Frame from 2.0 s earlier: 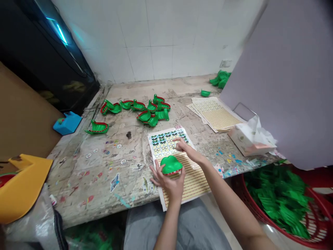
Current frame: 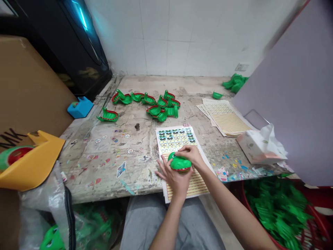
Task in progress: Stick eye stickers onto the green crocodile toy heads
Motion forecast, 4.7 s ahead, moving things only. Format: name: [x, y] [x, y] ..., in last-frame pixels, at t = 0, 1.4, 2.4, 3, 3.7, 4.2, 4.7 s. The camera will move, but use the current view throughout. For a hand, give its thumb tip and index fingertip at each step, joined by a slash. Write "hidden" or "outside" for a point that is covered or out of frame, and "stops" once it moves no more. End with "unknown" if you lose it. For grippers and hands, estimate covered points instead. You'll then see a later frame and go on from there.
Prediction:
right hand: [174, 154]/[178, 153] [174, 132]/[177, 133] [179, 143]/[182, 143] [181, 154]/[182, 153] [177, 145]/[182, 138] [172, 137]/[173, 137] [171, 137]/[173, 138]

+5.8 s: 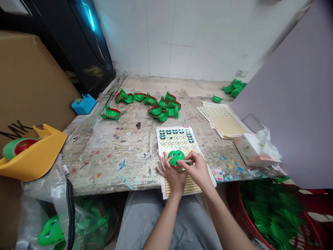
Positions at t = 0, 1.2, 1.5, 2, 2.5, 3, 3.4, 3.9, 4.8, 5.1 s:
green crocodile toy head: [176, 158] [177, 158] [178, 159] [179, 159] [179, 159] [179, 159] [178, 158] [178, 158] [90, 152] [88, 147]
left hand: [181, 163]/[173, 158] [181, 163]/[173, 158] [186, 164]/[173, 158] [185, 164]/[173, 158] [185, 164]/[173, 158] [186, 163]/[172, 157] [186, 163]/[172, 157] [186, 163]/[172, 157] [99, 150]/[76, 158] [92, 143]/[63, 147]
right hand: [178, 161]/[185, 162] [176, 158]/[189, 148] [178, 133]/[179, 136] [174, 135]/[177, 136] [173, 137]/[176, 136] [183, 139]/[185, 138] [188, 158]/[188, 159] [187, 158]/[195, 151] [183, 153]/[187, 147] [183, 153]/[187, 149]

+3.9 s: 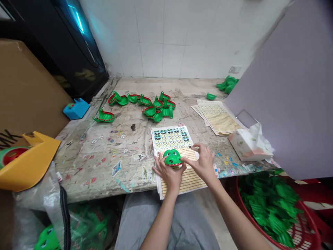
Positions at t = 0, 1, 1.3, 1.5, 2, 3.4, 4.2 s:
green crocodile toy head: [172, 158] [80, 159] [79, 154] [76, 160] stops
green crocodile toy head: [105, 117] [105, 117] [105, 117] [105, 117] [113, 116] [168, 139] [174, 155]
left hand: [181, 162]/[167, 157] [93, 155]/[69, 165] [86, 148]/[55, 154] [97, 141]/[76, 139] [117, 121]/[114, 120] [178, 154]/[162, 144] [178, 157]/[167, 150]
right hand: [181, 157]/[189, 150] [179, 152]/[183, 146] [179, 152]/[182, 148] [179, 152]/[182, 148] [180, 152]/[181, 148] [173, 145]/[173, 145] [178, 157]/[174, 153]

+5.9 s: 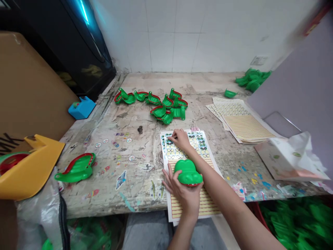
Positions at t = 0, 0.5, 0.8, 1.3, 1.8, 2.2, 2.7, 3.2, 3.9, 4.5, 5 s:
right hand: [169, 136]/[173, 138] [175, 135]/[178, 136] [175, 136]/[176, 136] [168, 137]/[172, 138] [167, 138]/[172, 138] [177, 141]/[182, 141] [182, 163]/[189, 162] [179, 163]/[187, 155] [173, 134]/[174, 137] [171, 139]/[175, 140] [172, 138]/[175, 139]

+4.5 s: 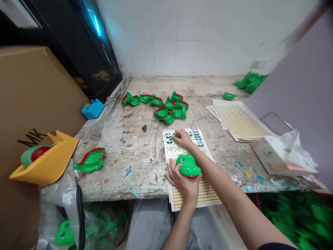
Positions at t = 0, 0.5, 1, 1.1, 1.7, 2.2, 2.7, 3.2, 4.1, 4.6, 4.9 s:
right hand: [173, 137]/[176, 138] [173, 136]/[176, 137] [172, 138]/[175, 137] [170, 139]/[175, 137] [191, 157]/[193, 155] [190, 157]/[191, 156] unknown

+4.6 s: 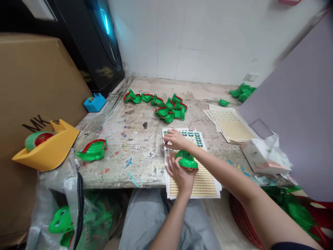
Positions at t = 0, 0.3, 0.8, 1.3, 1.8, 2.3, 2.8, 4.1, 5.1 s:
green crocodile toy head: [186, 160] [185, 158] [184, 158] [184, 157] [183, 160] [184, 159] [185, 159] [184, 158] [179, 155]
left hand: [193, 165]/[180, 158] [195, 164]/[181, 158] [193, 163]/[181, 158] [185, 163]/[181, 158] [190, 164]/[178, 160] [192, 163]/[179, 159] [192, 164]/[180, 158] [193, 162]/[179, 158] [185, 158]/[171, 155]
right hand: [166, 143]/[168, 143] [186, 156]/[189, 157] [187, 161]/[188, 162] [186, 160]/[190, 160] [177, 133]/[179, 134] [173, 136]/[175, 138] [175, 132]/[179, 133] [195, 162]/[194, 162] [193, 154]/[193, 158]

